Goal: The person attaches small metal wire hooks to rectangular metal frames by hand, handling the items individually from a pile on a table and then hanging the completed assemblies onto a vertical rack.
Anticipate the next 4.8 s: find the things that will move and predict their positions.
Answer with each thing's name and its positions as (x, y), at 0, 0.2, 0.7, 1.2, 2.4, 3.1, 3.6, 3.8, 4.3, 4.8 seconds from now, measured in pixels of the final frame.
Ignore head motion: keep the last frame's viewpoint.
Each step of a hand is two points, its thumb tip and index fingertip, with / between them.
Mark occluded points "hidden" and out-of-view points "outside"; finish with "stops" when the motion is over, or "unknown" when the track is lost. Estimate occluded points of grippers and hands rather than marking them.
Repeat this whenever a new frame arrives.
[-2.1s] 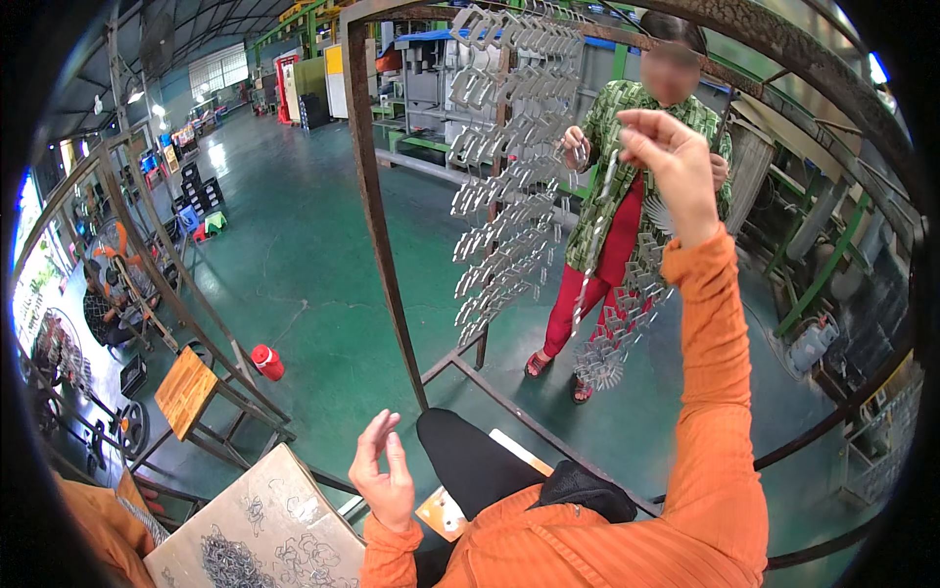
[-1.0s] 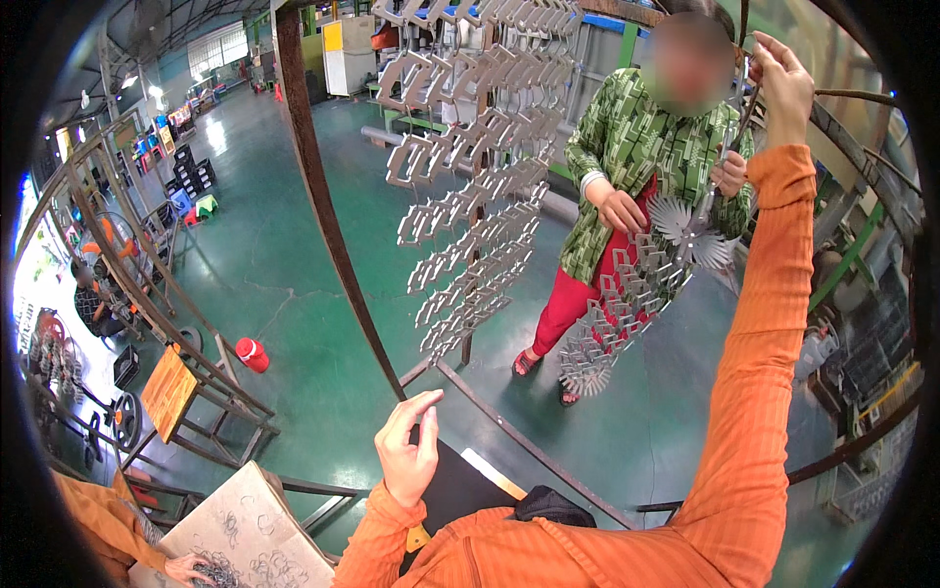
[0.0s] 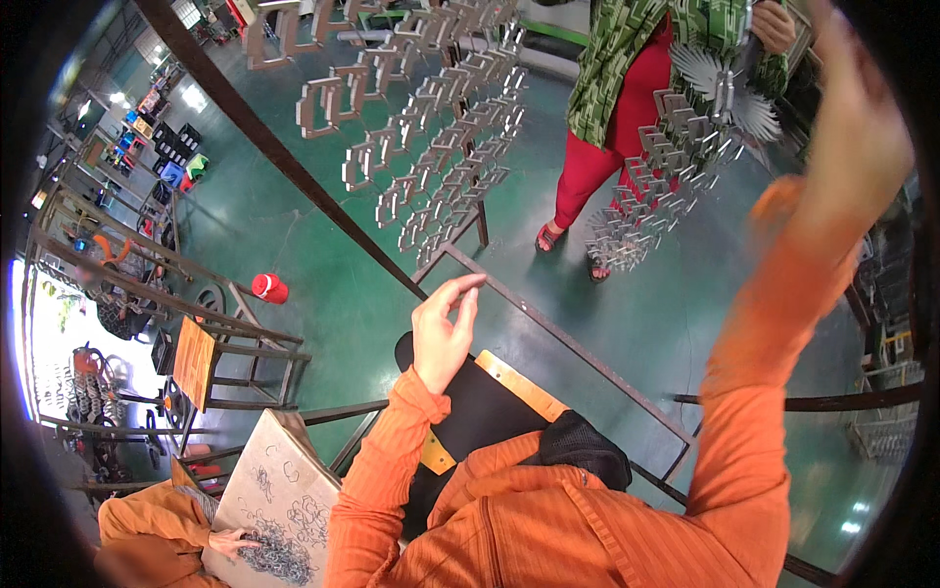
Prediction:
chain of metal frames and hooks: (724, 88) (724, 88) (724, 88) (724, 88) (681, 66) (681, 75) (694, 72) stops
rectangular metal frame with hook: hidden hidden (489, 157) (515, 165) (661, 145) (668, 130) stops
rectangular metal frame with hook: hidden hidden hidden hidden hidden hidden hidden (490, 175) (504, 189) (543, 198)
left hand: (473, 292)/(479, 277) (483, 265)/(490, 253) (504, 210)/(506, 202) (512, 179)/(496, 171) (667, 81)/(657, 79) (672, 94)/(664, 83) (474, 180)/(475, 169) (493, 198)/(492, 190) (504, 195)/(497, 190) (586, 170)/(563, 137)

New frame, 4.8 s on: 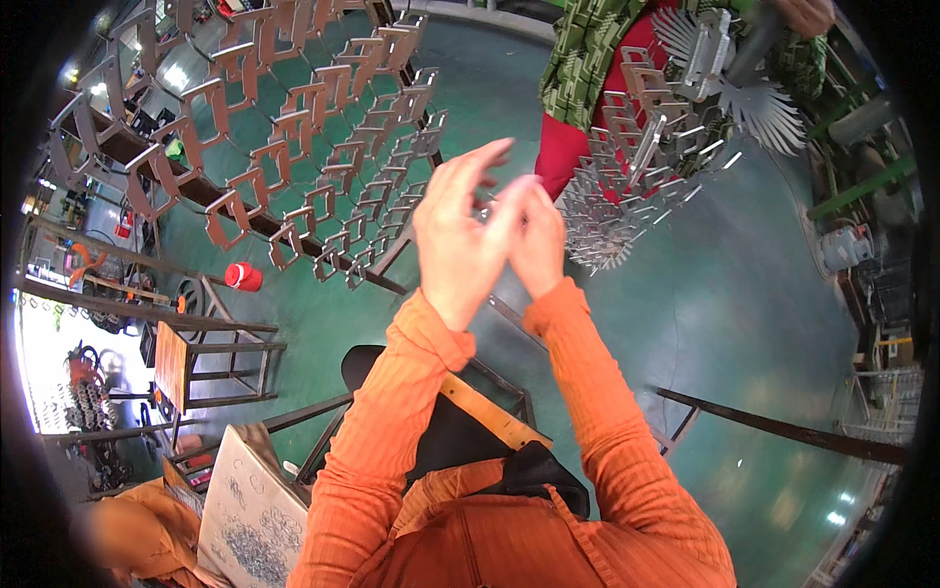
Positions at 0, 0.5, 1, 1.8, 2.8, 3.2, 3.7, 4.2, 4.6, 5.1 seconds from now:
rectangular metal frame with hook: (488, 209) (613, 216) (620, 197) (614, 190) (614, 190) (608, 199) (606, 206) (613, 212) hidden hidden
rectangular metal frame with hook: hidden hidden hidden (424, 214) (472, 218) (584, 262) (592, 251) (594, 249) hidden hidden
left hand: (530, 187)/(499, 140) (622, 148)/(615, 138) (619, 159)/(613, 146) (433, 241)/(431, 227) (486, 209)/(474, 169) (599, 214)/(590, 204) (591, 219)/(583, 212) (595, 222)/(592, 207) (481, 238)/(476, 214) (404, 234)/(406, 203)
right hand: (500, 206)/(504, 202) (633, 211)/(638, 202) (628, 188)/(633, 183) (441, 201)/(445, 196) (471, 214)/(473, 213) (594, 256)/(601, 249) (601, 241)/(605, 233) (599, 233)/(606, 226) (549, 259)/(554, 255) (407, 197)/(414, 192)

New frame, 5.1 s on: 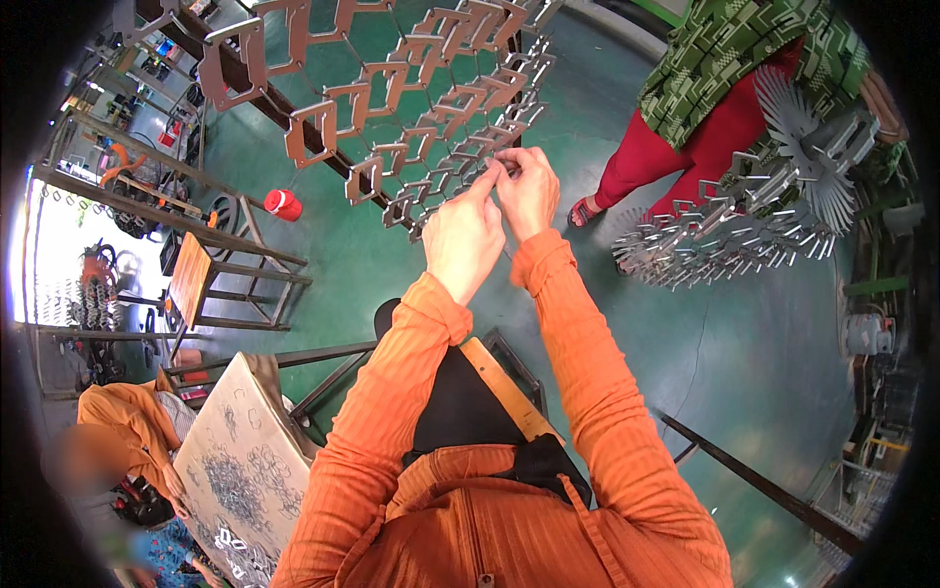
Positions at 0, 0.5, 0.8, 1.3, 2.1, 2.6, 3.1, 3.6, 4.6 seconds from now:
rectangular metal frame with hook: (496, 162) (510, 177) (563, 215) (643, 282) (642, 273) hidden hidden hidden hidden
left hand: (487, 201)/(495, 170) (496, 189)/(500, 158) (618, 254)/(608, 203) (648, 247)/(644, 237) (646, 261)/(641, 241) (573, 307)/(571, 271) (508, 342)/(504, 307) (499, 354)/(496, 317) (487, 346)/(481, 312)
right hand: (491, 163)/(498, 161) (506, 173)/(507, 174) (557, 222)/(560, 217) (653, 281)/(658, 277) (649, 269)/(658, 260) (696, 217)/(750, 187) (690, 204)/(736, 174) (665, 239)/(720, 193) unknown

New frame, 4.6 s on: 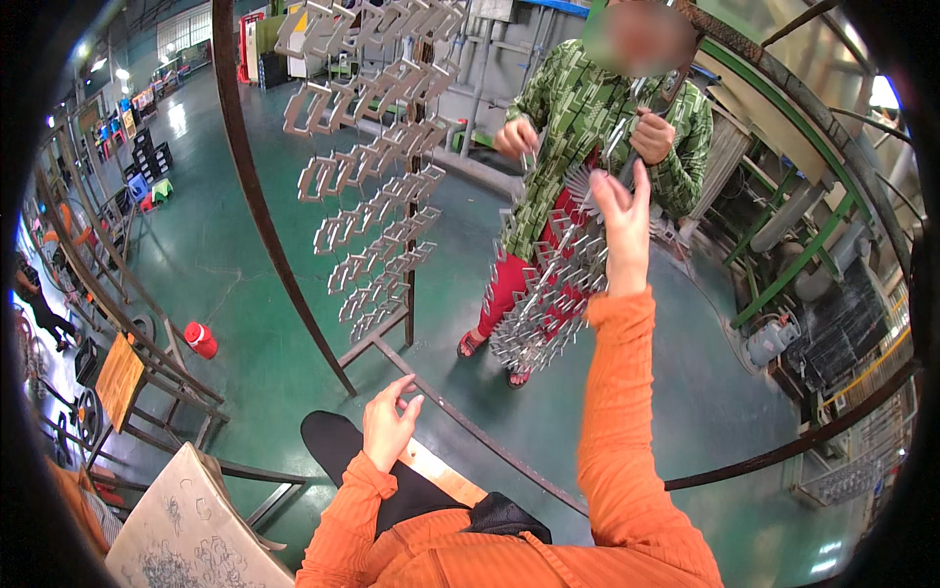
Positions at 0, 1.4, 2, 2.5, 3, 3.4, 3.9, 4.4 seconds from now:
rectangular metal frame with hook: hidden hidden (518, 329) (493, 357) (398, 383) (376, 379) (380, 355) (404, 324)
rectangular metal frame with hook: hidden hidden hidden hidden hidden (391, 295) (395, 301) (417, 344)
left hand: (420, 399)/(412, 375) (493, 355)/(483, 329) (514, 312)/(506, 308) (495, 365)/(492, 337) (412, 371)/(410, 359) (391, 364)/(389, 351) (393, 341)/(389, 328) (400, 316)/(398, 302)
right hand: (592, 177)/(635, 163) (565, 300)/(567, 297) (521, 323)/(524, 322) (503, 351)/(506, 349) (422, 326)/(427, 316) (396, 292)/(401, 287) (408, 293)/(410, 292) (427, 339)/(430, 336)

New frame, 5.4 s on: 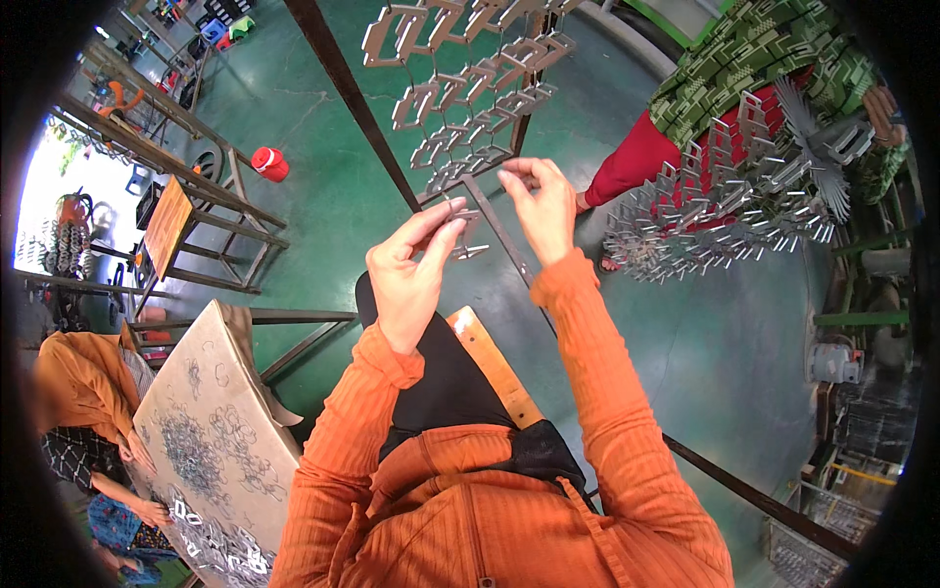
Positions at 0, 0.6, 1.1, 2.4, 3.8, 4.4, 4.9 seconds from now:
rectangular metal frame with hook: (460, 219) (444, 230) (459, 219) (431, 244) (344, 275) (262, 299) (217, 349)
rectangular metal frame with hook: (470, 251) (451, 253) (465, 247) (444, 272) (365, 302) (279, 337) (238, 374)
rectangular metal frame with hook: hidden (486, 145) (490, 158) (498, 223) (402, 289) (291, 308) (195, 335)
left hand: (454, 225)/(455, 201) (435, 233)/(436, 209) (452, 220)/(453, 197) (422, 241)/(419, 215) (330, 275)/(326, 245) (255, 302)/(249, 271) (218, 359)/(206, 336)
right hand: (504, 175)/(509, 169) (493, 144)/(501, 145) (506, 159)/(512, 155) (512, 224)/(515, 218) (415, 290)/(421, 283) (303, 295)/(304, 280) (181, 313)/(187, 300)

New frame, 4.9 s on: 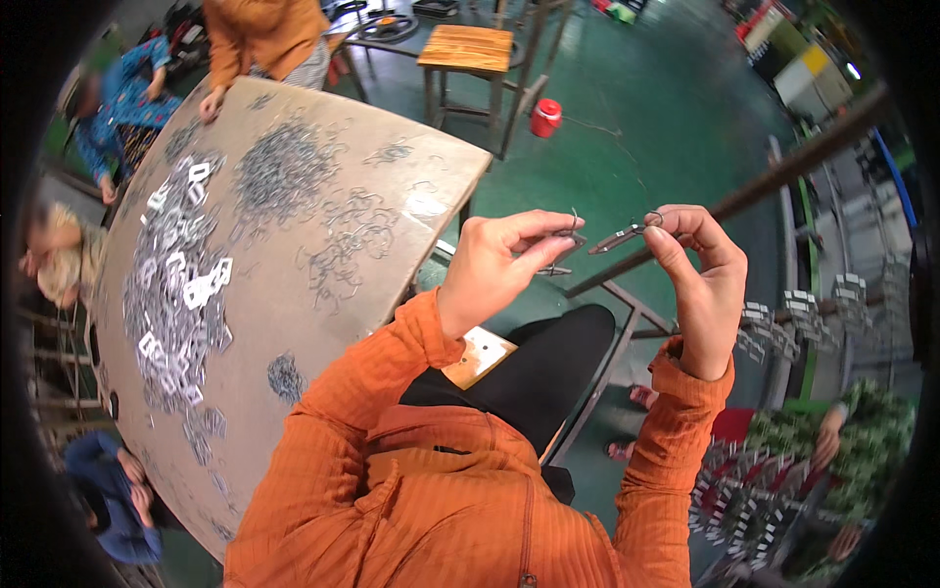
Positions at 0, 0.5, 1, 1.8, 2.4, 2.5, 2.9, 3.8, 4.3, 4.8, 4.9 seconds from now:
rectangular metal frame with hook: (567, 240) (444, 220) (378, 235) (321, 264) (290, 261) (287, 257) (275, 244) (249, 249) (235, 252) (222, 270) (222, 271)
rectangular metal frame with hook: (552, 270) (451, 232) (384, 243) (325, 271) (295, 268) (291, 264) (281, 255) (258, 262) (245, 265) (234, 280) (233, 282)
rectangular metal frame with hook: (617, 238) (442, 179) (367, 214) (310, 246) (290, 251) (287, 247) (272, 234) (245, 242) (227, 236) (213, 256) (213, 258)
small wire hook: hidden hidden hidden hidden (334, 188) (333, 193) (323, 182) (226, 251) hidden hidden hidden
left hand: (558, 243)/(570, 221) (440, 240)/(444, 219) (382, 254)/(375, 232) (328, 278)/(315, 260) (294, 281)/(283, 259) (291, 278)/(280, 258) (280, 257)/(273, 240) (249, 259)/(242, 240) (238, 263)/(222, 240) (222, 283)/(204, 256) (221, 284)/(203, 258)
right hand: (647, 229)/(653, 229) (464, 166)/(481, 161) (364, 202)/(375, 190) (304, 252)/(309, 243) (337, 185)/(337, 182) (333, 187)/(335, 187) (331, 180)/(325, 174) (231, 245)/(234, 237) (273, 210)/(289, 209) (347, 235)/(351, 235) (348, 239)/(348, 241)

